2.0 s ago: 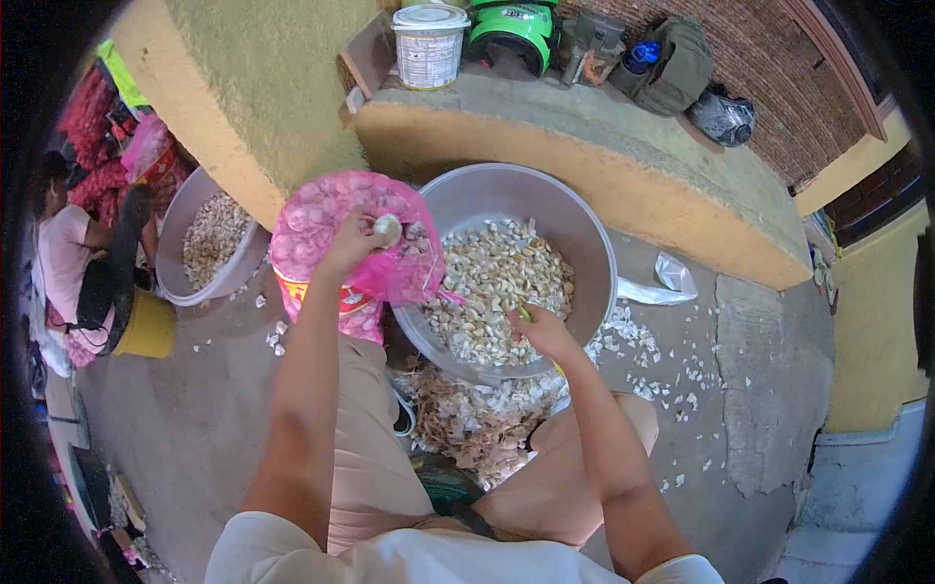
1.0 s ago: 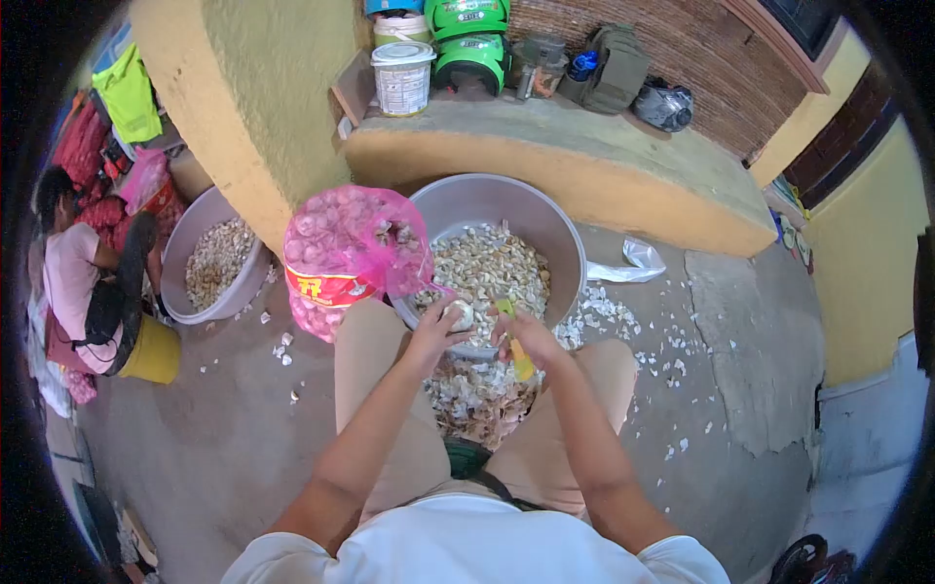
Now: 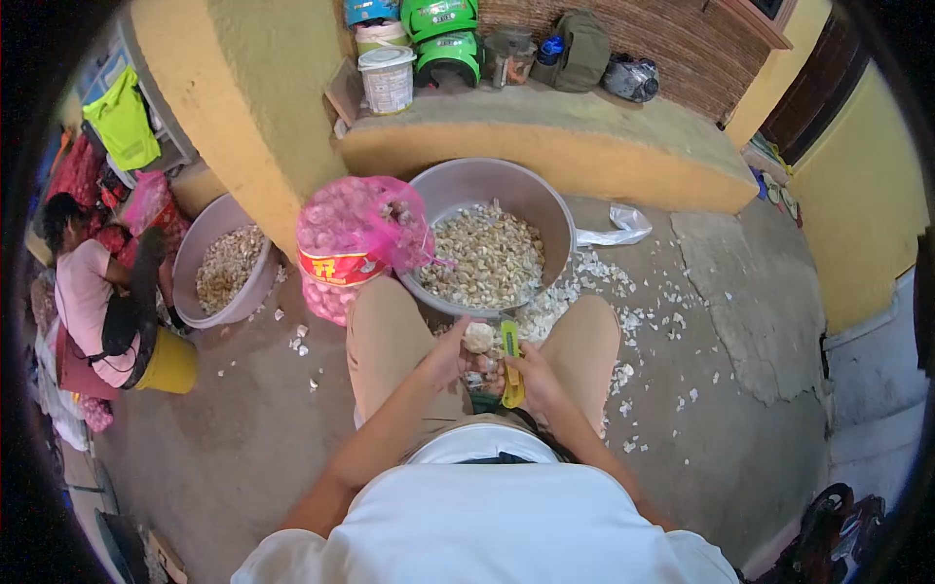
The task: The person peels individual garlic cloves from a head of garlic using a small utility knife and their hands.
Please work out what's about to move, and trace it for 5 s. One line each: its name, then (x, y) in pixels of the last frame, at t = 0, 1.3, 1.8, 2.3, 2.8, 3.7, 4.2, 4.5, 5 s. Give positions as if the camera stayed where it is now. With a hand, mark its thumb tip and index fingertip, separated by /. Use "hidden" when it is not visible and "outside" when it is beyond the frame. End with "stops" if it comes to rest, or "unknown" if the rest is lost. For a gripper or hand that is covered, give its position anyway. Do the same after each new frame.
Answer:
white garlic head: (478, 337) (474, 317) (480, 331) (463, 323) (464, 320) (482, 322) (473, 326) (473, 329) (465, 326)
yellow-green utility knife: (511, 362) (513, 329) (510, 336) (520, 334) (491, 325) (513, 322) (518, 331) (506, 333) (506, 329)
left hand: (464, 312)/(490, 328) (475, 315)/(473, 305) (471, 319)/(485, 322) (447, 308)/(469, 313) (452, 309)/(462, 306) (472, 315)/(474, 306) (459, 318)/(467, 312) (465, 318)/(472, 314) (467, 326)/(462, 318)
right hand: (506, 354)/(503, 346) (492, 319)/(497, 328) (489, 318)/(493, 339) (502, 318)/(504, 333) (469, 326)/(475, 307) (500, 296)/(496, 305) (510, 303)/(505, 311) (483, 317)/(487, 324) (490, 330)/(498, 319)

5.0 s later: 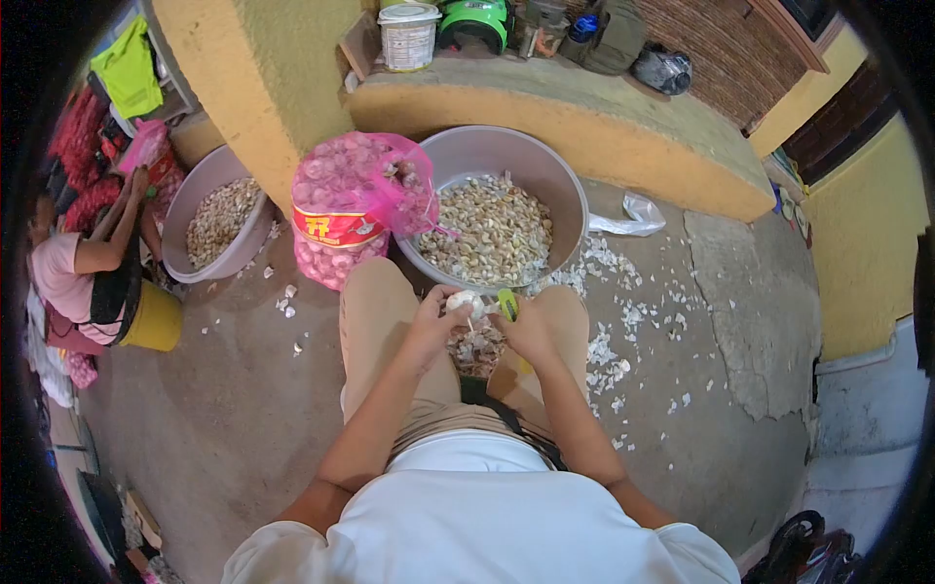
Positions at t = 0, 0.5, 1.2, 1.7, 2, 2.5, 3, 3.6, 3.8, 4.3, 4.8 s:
white garlic head: (466, 305) (478, 302) (480, 310) (498, 307) (494, 307) (493, 310) (497, 314) stops
yellow-green utility knife: (510, 312) (497, 326) (503, 335) (522, 329) (516, 326) (515, 328) (518, 336) (524, 340) (529, 338) stops
left hand: (469, 305)/(464, 296) (470, 298)/(476, 291) (473, 292)/(471, 303) (458, 302)/(451, 303) (482, 309)/(477, 294) (483, 315)/(480, 301) (479, 302)/(479, 298) (461, 309)/(460, 295) (482, 326)/(482, 293) (499, 335)/(501, 315) (502, 340)/(484, 333)
right hand: (493, 311)/(503, 301) (470, 315)/(478, 313) (473, 330)/(484, 327) (491, 321)/(500, 316) (486, 326)/(498, 318) (485, 333)/(493, 319) (486, 333)/(495, 322) (495, 335)/(496, 324) (503, 326)/(508, 329) (515, 312)/(510, 325) (503, 316)/(505, 323)

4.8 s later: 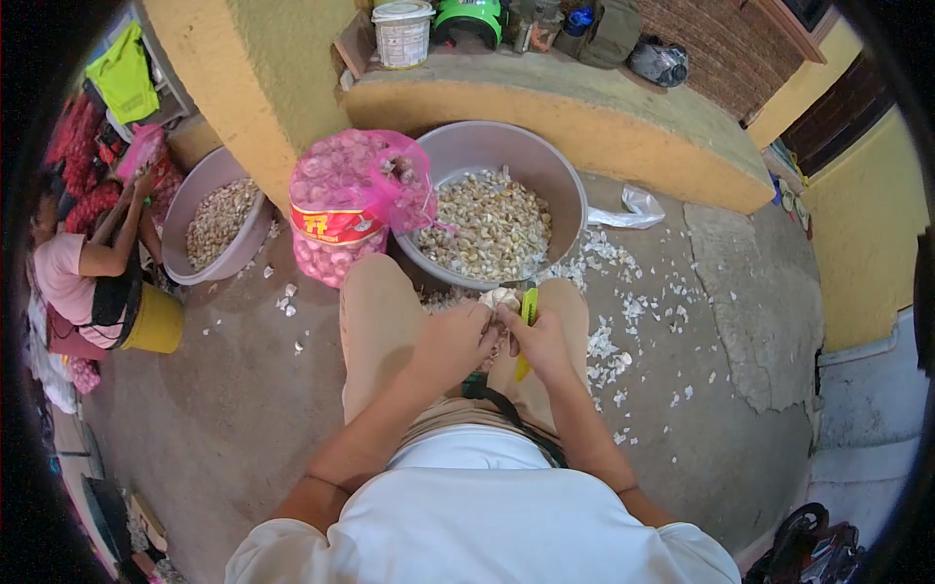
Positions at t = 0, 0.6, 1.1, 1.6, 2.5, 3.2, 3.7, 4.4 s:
left hand: (500, 332)/(482, 326) (471, 326)/(452, 347) (485, 314)/(475, 322) (476, 294)/(480, 309) (491, 305)/(482, 305) (495, 306)/(493, 290) (490, 308)/(491, 289) (502, 330)/(501, 318)
right hand: (501, 308)/(503, 315) (507, 312)/(497, 315) (502, 308)/(510, 298) (520, 299)/(511, 302) (512, 310)/(514, 309) (525, 298)/(513, 303) (526, 300)/(517, 305) (514, 309)/(514, 315)

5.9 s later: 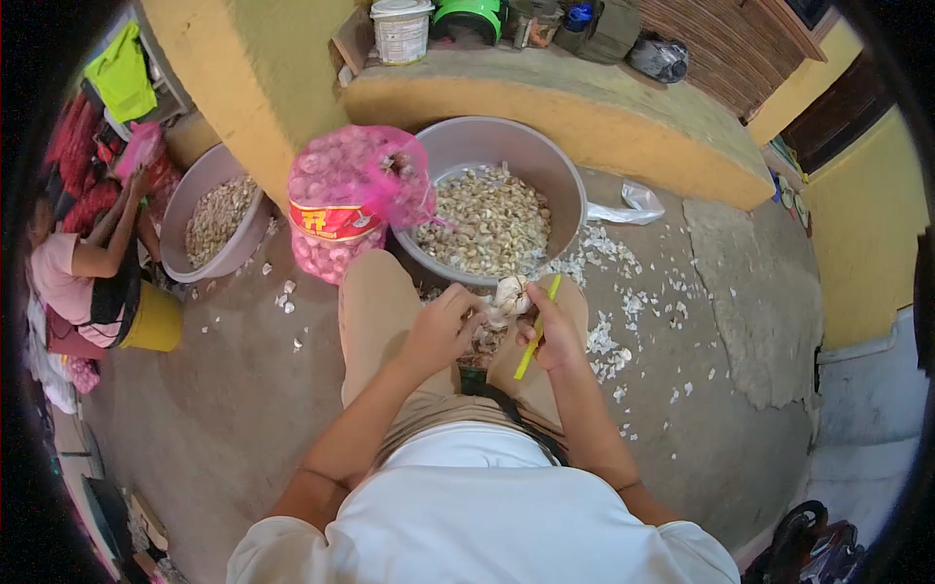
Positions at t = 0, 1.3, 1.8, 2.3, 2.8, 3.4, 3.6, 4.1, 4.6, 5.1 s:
white garlic head: (513, 295) (493, 294) (493, 303) (495, 306) (505, 320) (482, 294) (477, 293) stops
yellow-green utility knife: (538, 326) (533, 314) (532, 315) (533, 314) (533, 327) (516, 298) (503, 305) (505, 310) stops
left hand: (483, 322)/(476, 307) (488, 306)/(475, 288) (497, 318)/(478, 293) (498, 328)/(482, 292) (506, 342)/(493, 306) (482, 309)/(473, 271) (481, 312)/(472, 271) stops
right hand: (533, 284)/(524, 293) (505, 310)/(519, 296) (507, 311)/(515, 301) (507, 309)/(513, 298) (520, 296)/(518, 296) (519, 313)/(509, 282) (509, 318)/(501, 279) (512, 325)/(502, 285) stops

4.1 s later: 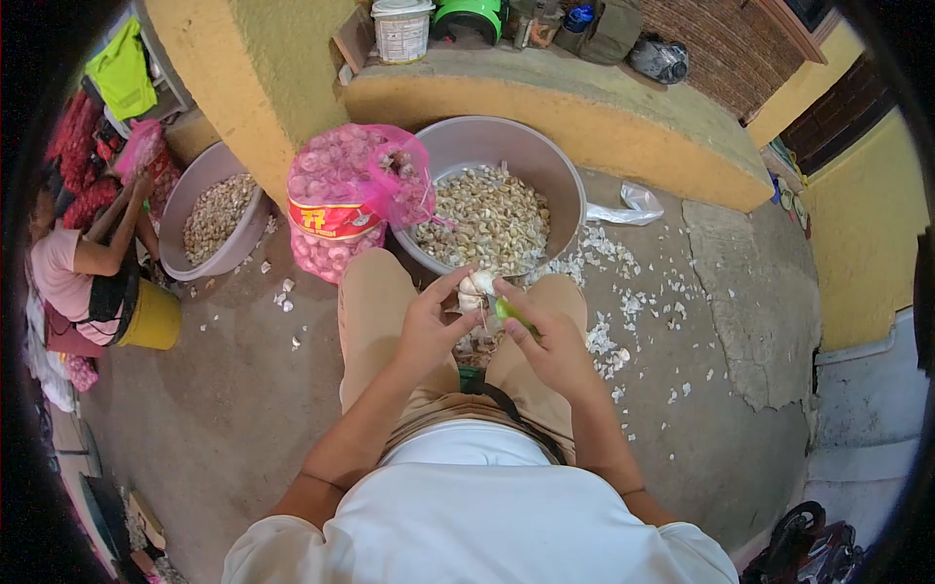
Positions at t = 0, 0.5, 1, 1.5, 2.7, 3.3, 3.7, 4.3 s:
white garlic head: (476, 291) (475, 291) (473, 292) (473, 293) (483, 307) (483, 304) (486, 309) (486, 312)
yellow-green utility knife: (505, 310) (505, 313) (502, 314) (500, 313) (520, 295) (514, 313) (515, 310) (513, 322)
left hand: (480, 317)/(472, 268) (482, 316)/(472, 268) (480, 316)/(471, 270) (478, 319)/(469, 272) (482, 328)/(478, 283) (482, 327)/(479, 283) (487, 332)/(486, 286) (484, 336)/(483, 290)
right hand: (512, 324)/(502, 284) (510, 328)/(500, 291) (508, 328)/(499, 289) (510, 329)/(500, 296) (527, 310)/(521, 275) (517, 326)/(506, 287) (519, 322)/(508, 292) (516, 340)/(508, 292)

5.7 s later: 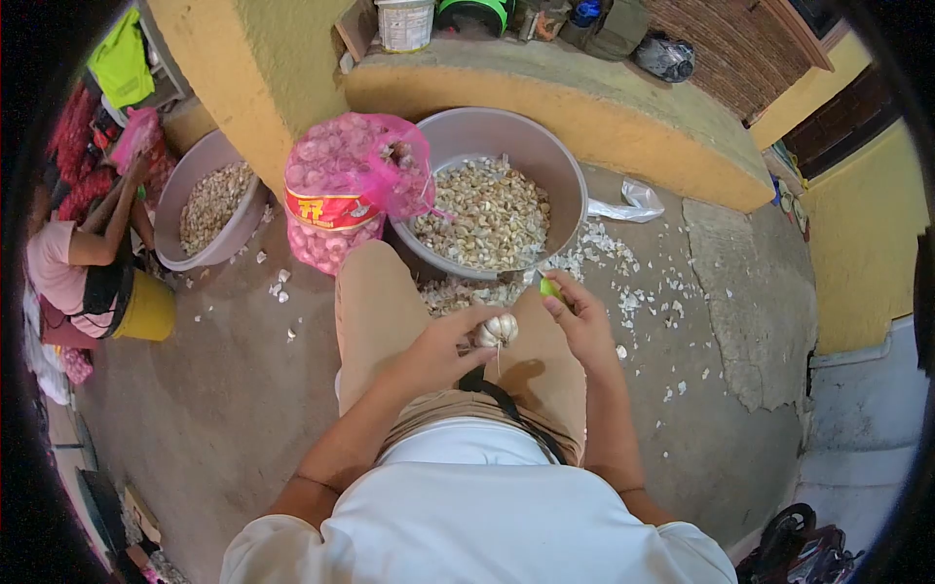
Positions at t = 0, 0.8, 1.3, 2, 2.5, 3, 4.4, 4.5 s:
white garlic head: (497, 330) (481, 297) (483, 300) (487, 300) (469, 295) stops
yellow-green utility knife: (549, 288) (519, 328) (520, 324) (515, 296) (523, 294) (500, 308) stops
left hand: (492, 351)/(500, 310) (486, 320)/(469, 279) (489, 322)/(469, 281) (491, 322)/(473, 284) (473, 312)/(456, 278) (468, 314)/(460, 278) (472, 310)/(452, 276) (472, 309)/(451, 276)
right hand: (545, 305)/(544, 281) (518, 344)/(512, 299) (517, 339)/(510, 296) (512, 306)/(510, 279) (522, 306)/(527, 277) (498, 324)/(493, 284) stops

